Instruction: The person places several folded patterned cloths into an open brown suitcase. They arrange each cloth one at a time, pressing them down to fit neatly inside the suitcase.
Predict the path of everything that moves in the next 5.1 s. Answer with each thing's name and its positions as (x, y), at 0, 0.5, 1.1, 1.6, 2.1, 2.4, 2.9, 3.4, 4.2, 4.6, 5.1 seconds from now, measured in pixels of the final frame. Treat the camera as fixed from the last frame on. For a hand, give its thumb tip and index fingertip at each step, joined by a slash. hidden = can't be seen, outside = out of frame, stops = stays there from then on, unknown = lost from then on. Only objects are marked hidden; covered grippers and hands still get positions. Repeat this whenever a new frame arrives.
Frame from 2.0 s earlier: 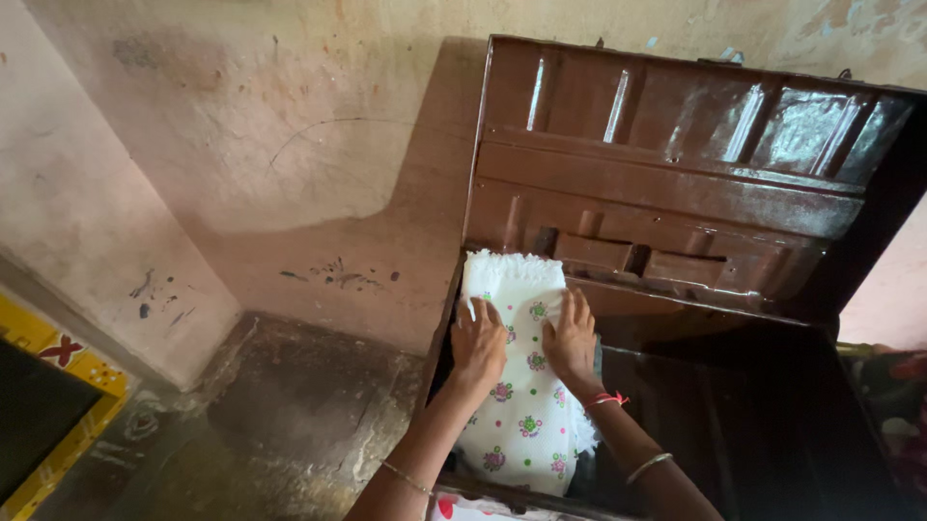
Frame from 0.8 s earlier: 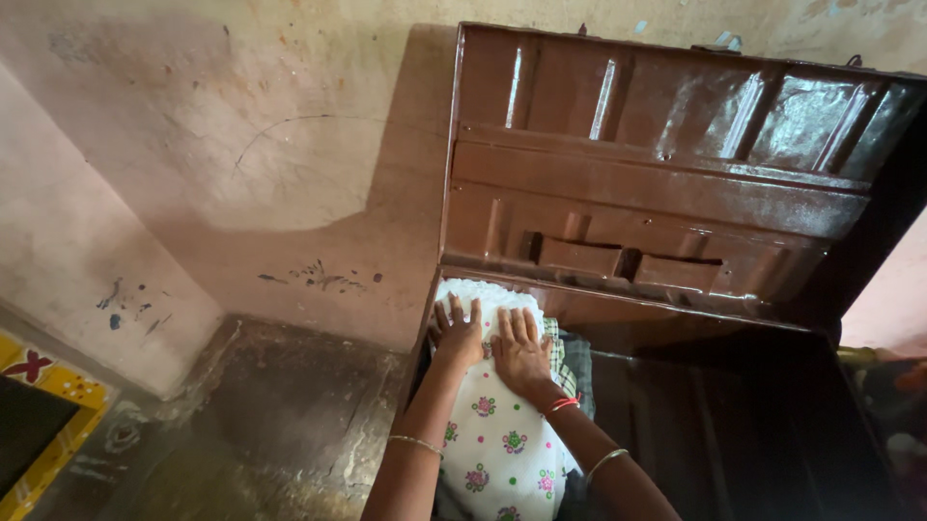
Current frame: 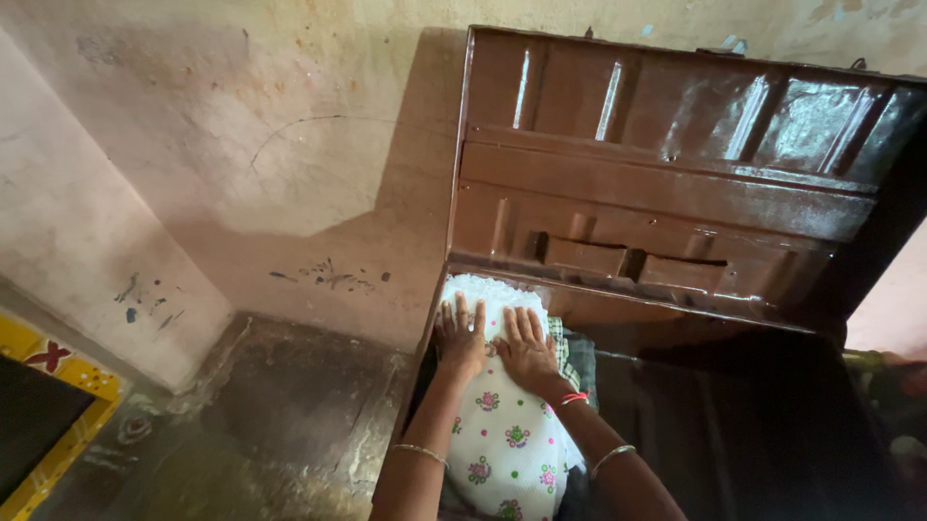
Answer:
left hand: (491, 347)/(479, 302) (467, 374)/(439, 321) (477, 442)/(436, 353) (469, 418)/(450, 362) (464, 402)/(450, 364) (474, 408)/(473, 351) (474, 422)/(472, 355) (470, 438)/(475, 361) (600, 382)/(577, 341) (698, 415)/(671, 369) (784, 441)/(750, 388)
right hand: (497, 342)/(510, 310) (516, 352)/(525, 321) (521, 402)/(544, 356) (523, 418)/(545, 366) (525, 424)/(548, 367) (526, 468)/(528, 372) (518, 475)/(524, 374) (521, 453)/(536, 375) (641, 405)/(653, 374) (753, 438)/(766, 402) (851, 470)/(859, 429)

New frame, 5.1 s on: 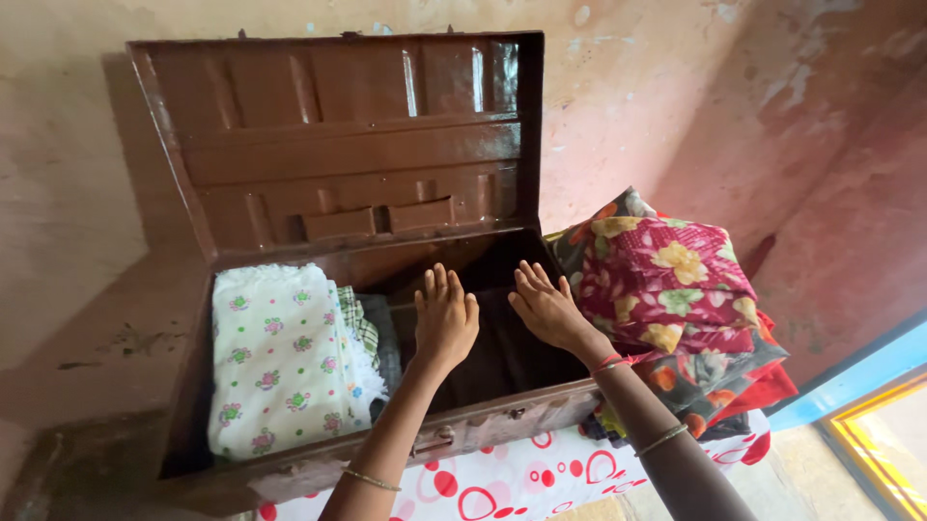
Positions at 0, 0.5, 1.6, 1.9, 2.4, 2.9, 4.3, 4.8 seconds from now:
left hand: (471, 296)/(449, 271) (496, 292)/(477, 267) (579, 282)/(561, 260) (603, 271)/(580, 256) (608, 261)/(590, 268) (606, 262)/(591, 280) (630, 277)/(609, 261) (641, 268)/(632, 264)
right hand: (513, 298)/(520, 272) (550, 283)/(558, 256) (690, 266)/(698, 242) (728, 256)/(730, 240) (737, 256)/(723, 251) (737, 263)/(720, 267) (721, 263)/(715, 264) (729, 259)/(714, 262)

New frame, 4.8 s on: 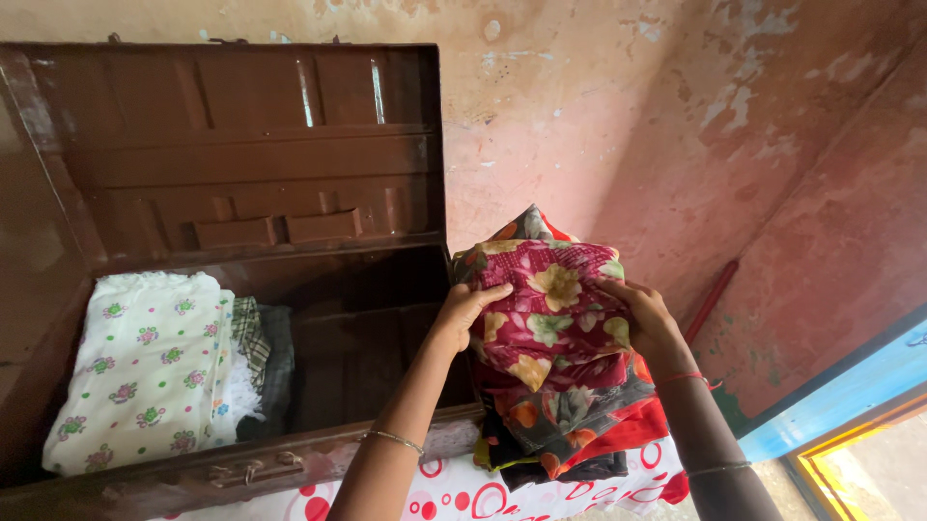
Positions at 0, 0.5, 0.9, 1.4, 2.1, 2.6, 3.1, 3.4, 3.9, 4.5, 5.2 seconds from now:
maroon floral folded cloth: (550, 311) (555, 310) (550, 304) (504, 303) (409, 307) (356, 321) (337, 316) (330, 309) (312, 309) (254, 316) (211, 328)
left hand: (510, 288)/(509, 284) (512, 297)/(512, 285) (501, 291)/(500, 275) (451, 294)/(455, 279) (346, 303)/(352, 289) (292, 319)/(300, 306) (275, 317)/(282, 305) (270, 311)/(276, 304) (248, 317)/(255, 308) (186, 319)/(195, 307) (140, 326)/(156, 312)
right hand: (607, 281)/(596, 284) (606, 282)/(601, 272) (606, 273)/(601, 263) (558, 274)/(558, 251) (461, 275)/(466, 247) (404, 290)/(410, 262) (381, 283)/(388, 257) (368, 273)/(373, 248) (351, 274)/(353, 249) (290, 282)/(297, 256) (247, 294)/(264, 269)

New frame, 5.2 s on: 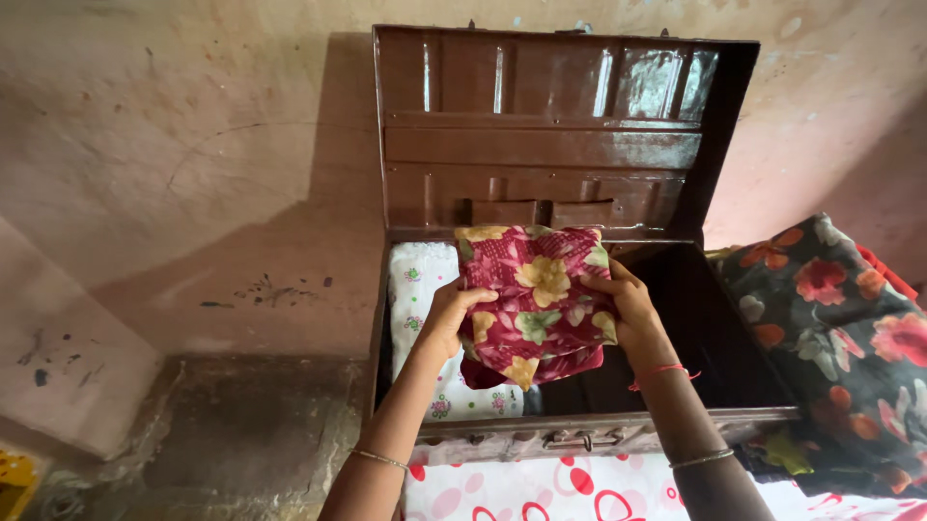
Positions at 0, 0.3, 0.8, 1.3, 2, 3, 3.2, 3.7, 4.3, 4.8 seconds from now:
maroon floral folded cloth: (535, 304) (539, 301) (549, 298) (567, 312) (568, 327) (564, 343) (564, 343) (570, 340) (560, 347) (558, 348)
left hand: (492, 296)/(493, 284) (495, 293)/(496, 281) (514, 275)/(516, 276) (541, 303)/(535, 289) (545, 324)/(540, 298) (531, 334)/(511, 316) (534, 334)/(511, 304) (546, 309)/(544, 279) (532, 343)/(534, 312) (522, 344)/(528, 315)
right hand: (586, 277)/(585, 254) (587, 275)/(585, 252) (591, 275)/(588, 247) (608, 297)/(602, 270) (601, 317)/(595, 304) (592, 326)/(587, 318) (593, 329)/(587, 320) (592, 320)/(593, 310) (590, 361)/(578, 320) (593, 362)/(573, 330)

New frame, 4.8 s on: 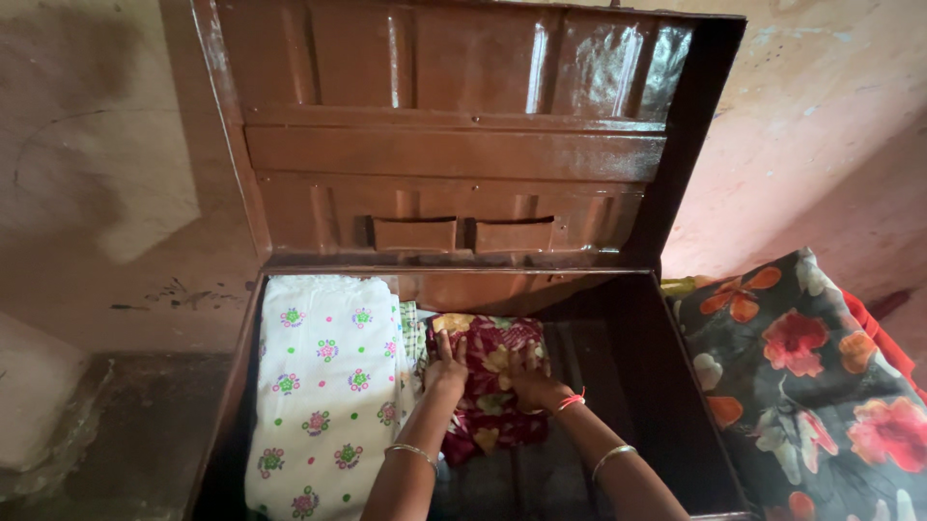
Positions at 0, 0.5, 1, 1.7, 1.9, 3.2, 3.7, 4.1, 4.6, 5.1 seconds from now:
left hand: (447, 376)/(459, 339) (447, 373)/(460, 332) (473, 364)/(461, 355) (446, 340)/(424, 307) (445, 345)/(423, 310) (558, 366)/(537, 324) (631, 386)/(608, 342) (675, 398)/(649, 354) (688, 394)/(666, 353) (732, 405)/(697, 367)
right hand: (526, 403)/(508, 362) (524, 404)/(510, 358) (530, 360)/(525, 343) (521, 339)/(533, 311) (524, 341)/(538, 312) (661, 372)/(672, 341) (744, 392)/(750, 355) (786, 400)/(791, 362) (840, 403)/(854, 364) (906, 420)/(913, 394)

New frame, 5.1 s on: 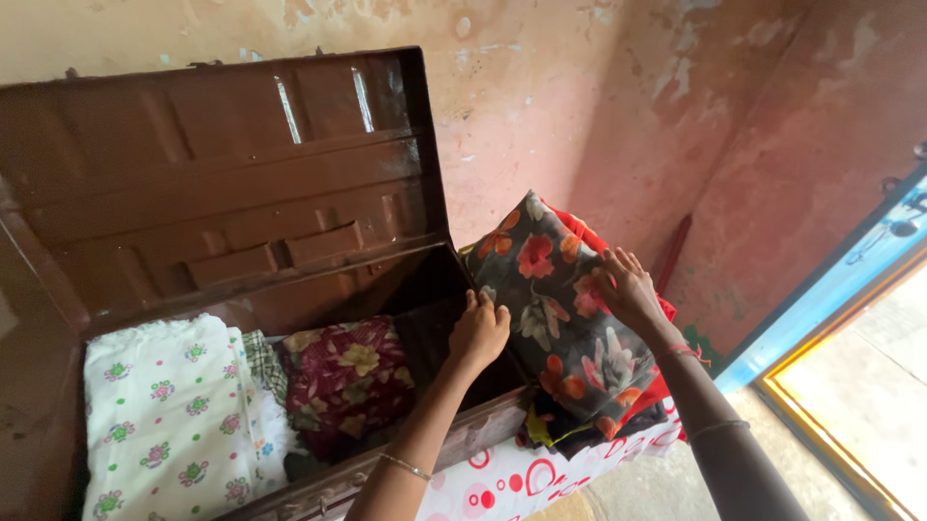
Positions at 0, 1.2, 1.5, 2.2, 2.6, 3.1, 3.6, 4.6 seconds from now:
grey and red floral folded cloth: (563, 311) (559, 316) (560, 315) (562, 313) (564, 313) (568, 312) (571, 312) (583, 310)
left hand: (501, 308)/(481, 293) (509, 308)/(506, 304) (512, 309)/(509, 300) (514, 306)/(505, 307) (521, 300)/(513, 297) (516, 277)/(506, 275) (529, 274)/(521, 271) (526, 282)/(521, 277)
right hand: (597, 273)/(600, 256) (572, 270)/(584, 250) (573, 272)/(575, 255) (574, 269)/(583, 248) (583, 262)/(588, 246) (592, 258)/(593, 247) (592, 258)/(591, 245) (603, 245)/(591, 231)

